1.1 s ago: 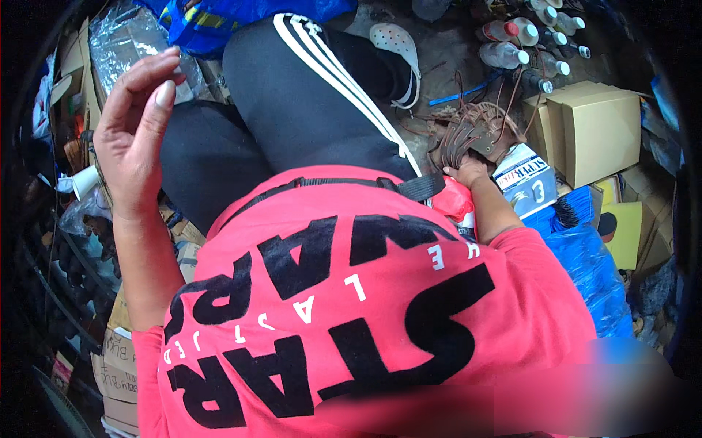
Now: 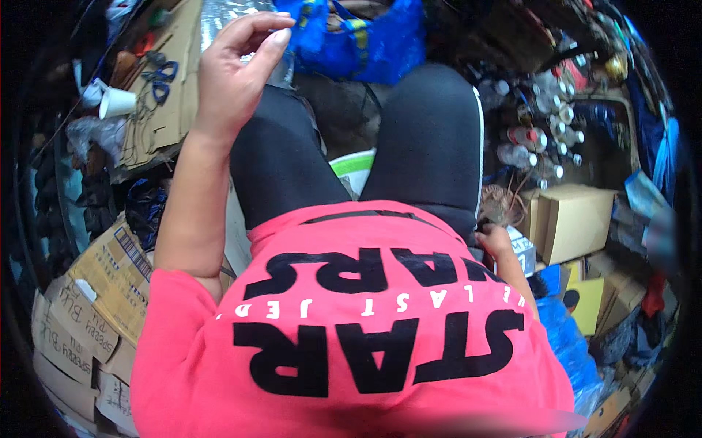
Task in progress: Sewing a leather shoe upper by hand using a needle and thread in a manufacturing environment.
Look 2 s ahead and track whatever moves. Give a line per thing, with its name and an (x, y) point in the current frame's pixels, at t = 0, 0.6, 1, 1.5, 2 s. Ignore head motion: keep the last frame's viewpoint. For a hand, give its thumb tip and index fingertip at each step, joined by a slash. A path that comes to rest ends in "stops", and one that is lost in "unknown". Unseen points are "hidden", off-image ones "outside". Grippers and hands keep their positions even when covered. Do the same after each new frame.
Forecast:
blue woven tote bag: (356, 44) (338, 8) (334, 7) (317, 12) (317, 2)
left hand: (280, 34)/(289, 21) (324, 36)/(327, 19) (327, 65)/(320, 48) (324, 59)/(306, 64) (313, 39)/(304, 41)
right hand: (477, 235)/(484, 231) (465, 10)/(473, 27) (367, 16)/(368, 10) (356, 41)/(357, 38) (385, 10)/outside

